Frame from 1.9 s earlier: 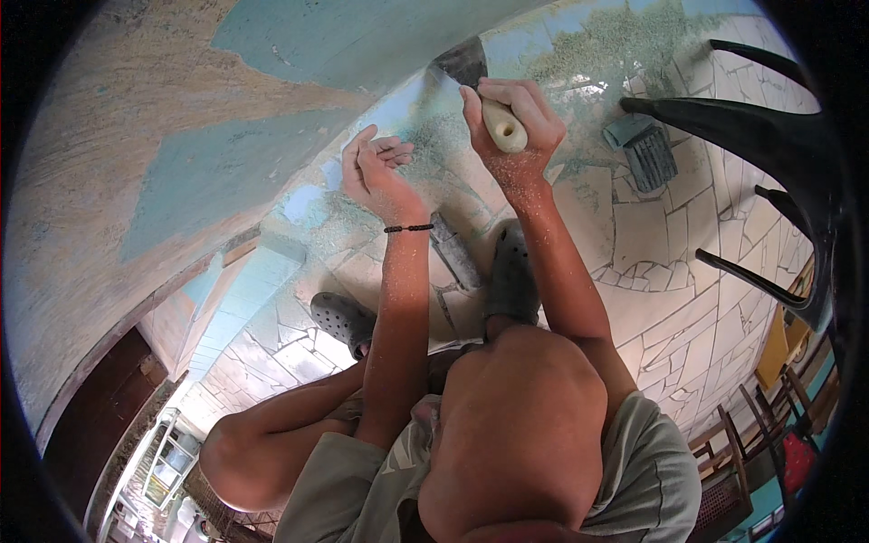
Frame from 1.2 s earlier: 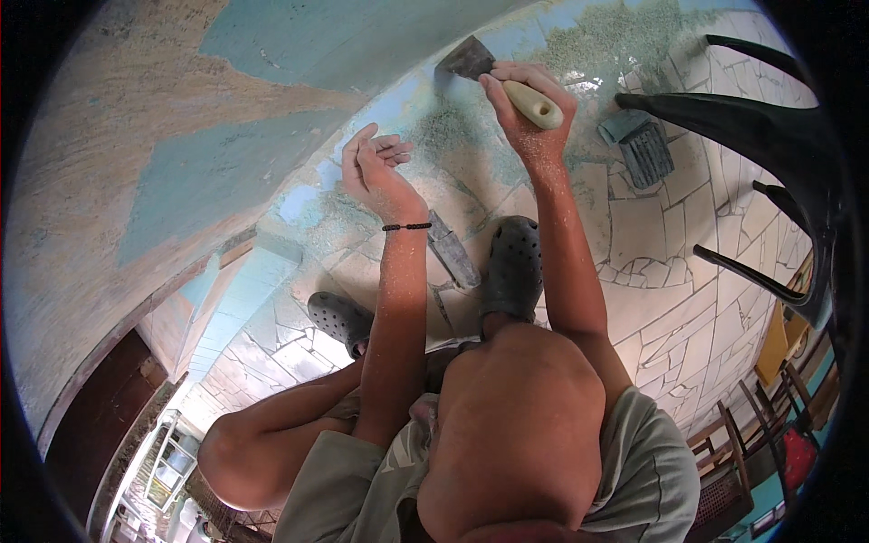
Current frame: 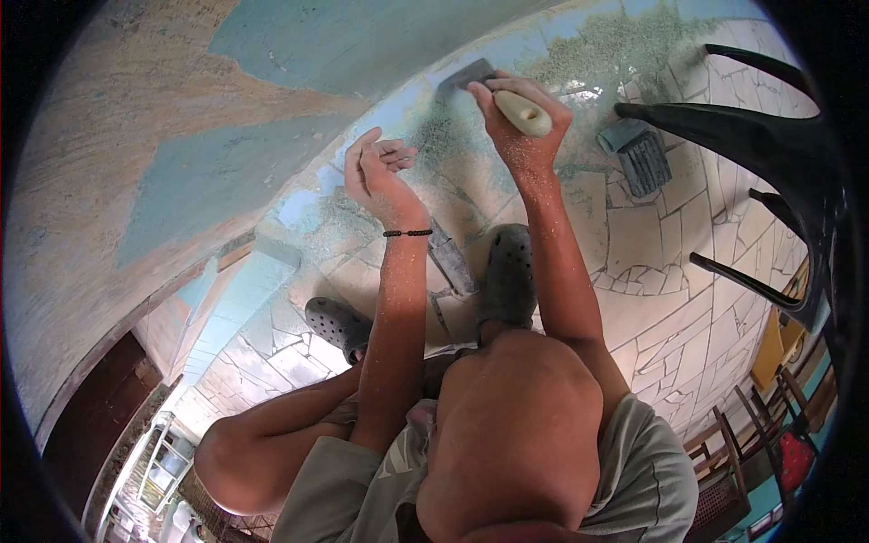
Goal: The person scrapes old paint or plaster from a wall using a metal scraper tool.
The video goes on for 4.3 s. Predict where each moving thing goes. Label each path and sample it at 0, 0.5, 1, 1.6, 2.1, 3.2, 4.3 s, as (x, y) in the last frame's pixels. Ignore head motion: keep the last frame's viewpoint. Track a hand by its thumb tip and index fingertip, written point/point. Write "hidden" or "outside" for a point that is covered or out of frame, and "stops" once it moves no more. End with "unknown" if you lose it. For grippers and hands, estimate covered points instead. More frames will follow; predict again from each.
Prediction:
metal scraper with cream handle: (494, 95) (497, 92) (498, 94) (486, 118) (472, 136) (476, 136) (553, 81)
left hand: (366, 146)/(380, 130) (369, 144)/(383, 128) (370, 144)/(384, 129) (378, 143)/(391, 128) (466, 125)/(477, 133) (466, 118)/(475, 119) (375, 168)/(394, 158)
right hand: (480, 83)/(493, 80) (481, 86)/(493, 81) (484, 88)/(497, 84) (469, 114)/(489, 106) (470, 139)/(473, 126) (472, 137)/(476, 130) (543, 72)/(552, 63)

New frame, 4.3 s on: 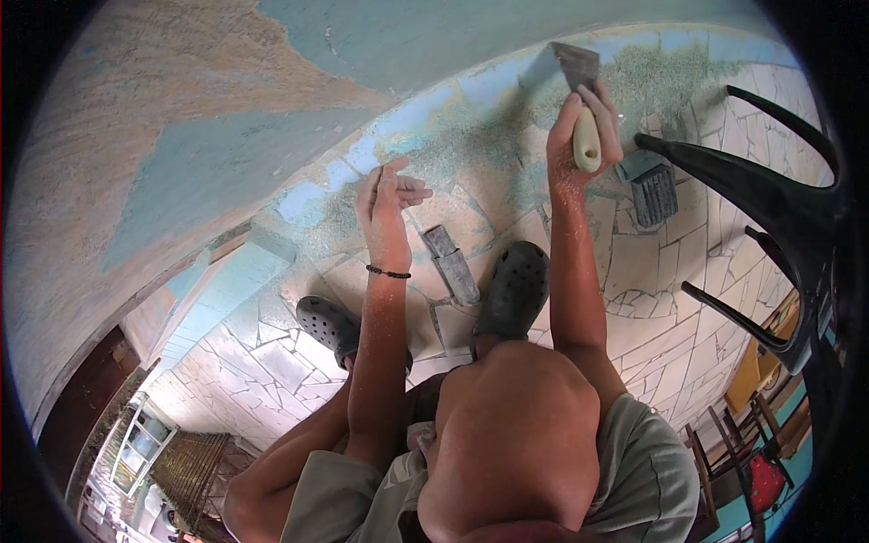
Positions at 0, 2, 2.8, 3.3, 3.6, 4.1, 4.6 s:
metal scraper with cream handle: (582, 106) (321, 210) (363, 202) (363, 204) (339, 212) (328, 234) (308, 239)
left hand: (386, 171)/(405, 161) (347, 219)/(355, 199) (272, 227)/(265, 216) (287, 209)/(286, 197) (261, 213)/(268, 196) (269, 215)/(279, 201) (241, 240)/(247, 224)
right hand: (575, 95)/(585, 87) (309, 216)/(307, 204) (347, 218)/(352, 201) (355, 216)/(359, 203) (326, 220)/(343, 211) (316, 250)/(317, 235) (295, 262)/(296, 231)

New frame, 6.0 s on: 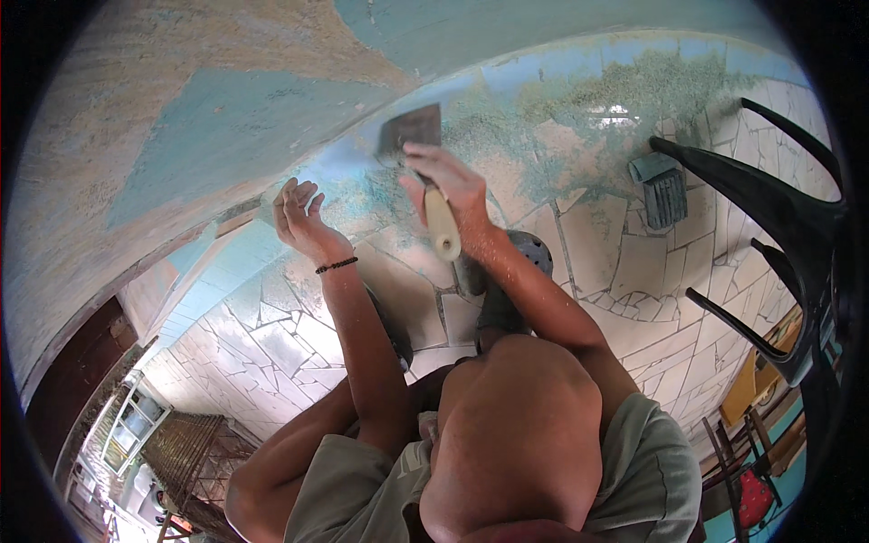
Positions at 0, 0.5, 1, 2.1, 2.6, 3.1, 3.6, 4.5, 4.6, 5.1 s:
metal scraper with cream handle: (426, 179) (469, 170) (439, 198) (622, 126) (587, 131) (569, 130) (496, 153) (476, 167) (472, 166) (443, 189)
left hand: (286, 195)/(295, 180) (301, 177)/(309, 163) (315, 155)/(325, 141) (361, 142)/(375, 132) (353, 139)/(367, 128) (354, 141)/(368, 131) (350, 141)/(362, 130) stops
right hand: (406, 179)/(409, 166) (448, 160)/(454, 159) (429, 202)/(427, 182) (621, 115)/(629, 122) (585, 118)/(587, 127) (561, 118)/(566, 125) (482, 157)/(490, 157) (473, 168)/(470, 163) (475, 170)/(470, 163) (461, 193)/(444, 175)

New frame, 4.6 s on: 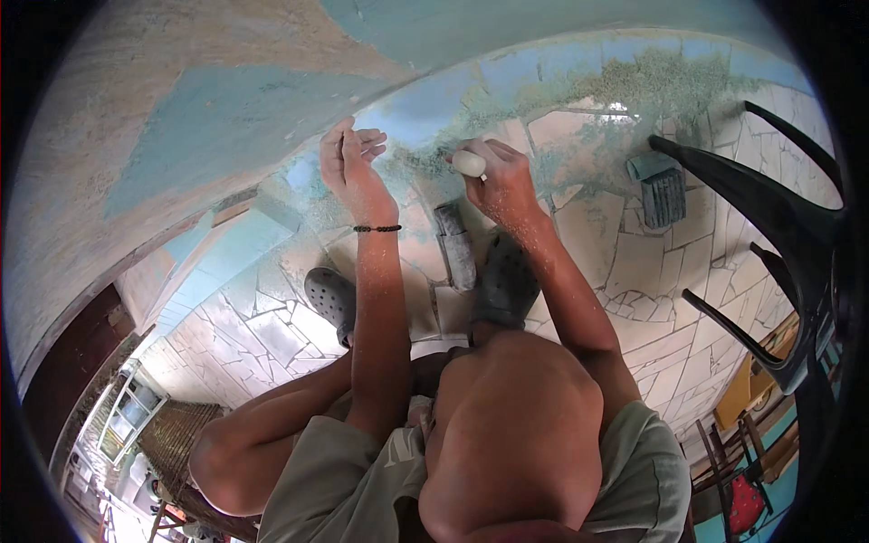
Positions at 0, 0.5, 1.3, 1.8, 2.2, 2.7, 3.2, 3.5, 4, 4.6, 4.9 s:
metal scraper with cream handle: (463, 160) (434, 182) (457, 137) (460, 141) (451, 141) (448, 134) (454, 165) (457, 190) (541, 142) (475, 157) (461, 178)
right hand: (466, 164)/(461, 157) (452, 187)/(435, 168) (454, 143)/(457, 139) (456, 145)/(453, 135) (454, 144)/(447, 131) (451, 144)/(442, 133) (467, 172)/(451, 155) (466, 192)/(457, 179) (538, 134)/(547, 138) (466, 163)/(469, 157) (458, 185)/(452, 166)

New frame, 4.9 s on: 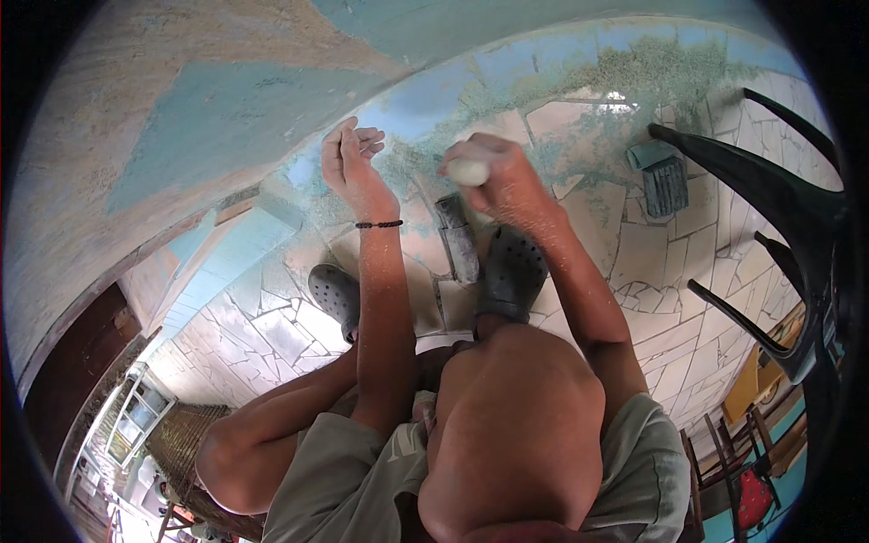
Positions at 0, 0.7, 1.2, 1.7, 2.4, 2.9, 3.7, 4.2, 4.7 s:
metal scraper with cream handle: (464, 170) (450, 192) (453, 181) (447, 198) (429, 183) (462, 207) (453, 221) (459, 231) (454, 234)
right hand: (461, 177)/(455, 159) (460, 199)/(449, 181) (461, 183)/(444, 163) (457, 203)/(445, 184) (447, 181)/(432, 167) (472, 211)/(461, 197) (464, 223)/(454, 208) (468, 230)/(458, 215) (463, 232)/(453, 222)

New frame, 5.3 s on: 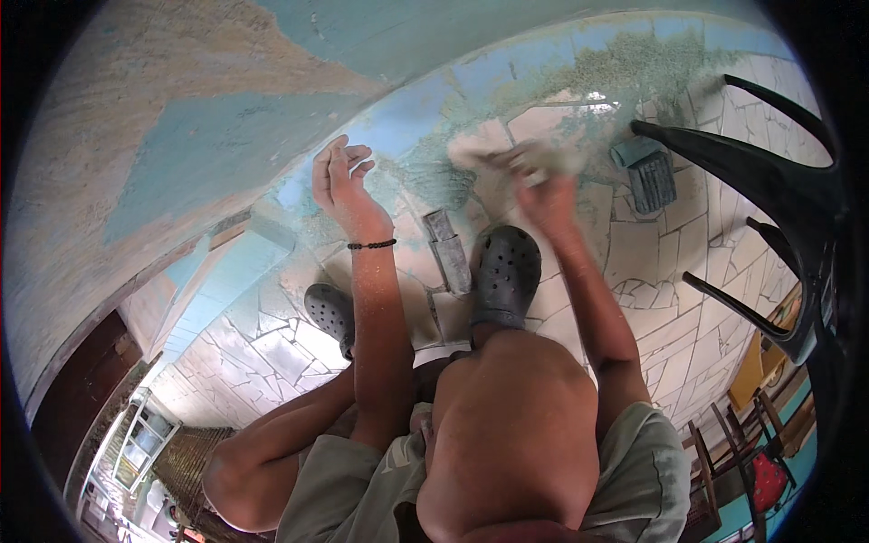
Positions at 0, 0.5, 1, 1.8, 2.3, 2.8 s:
metal scraper with cream handle: (513, 162) (670, 80) (636, 82) (510, 148) (517, 148) (455, 198)
left hand: (332, 153)/(343, 140) (342, 154)/(353, 142) (354, 153)/(364, 141) (363, 145)/(374, 134) (367, 143)/(379, 133) (348, 147)/(359, 136)
right hand: (520, 169)/(516, 160) (663, 78)/(673, 74) (641, 92)/(644, 80) (514, 160)/(509, 145) (519, 144)/(525, 139) (460, 210)/(440, 188)

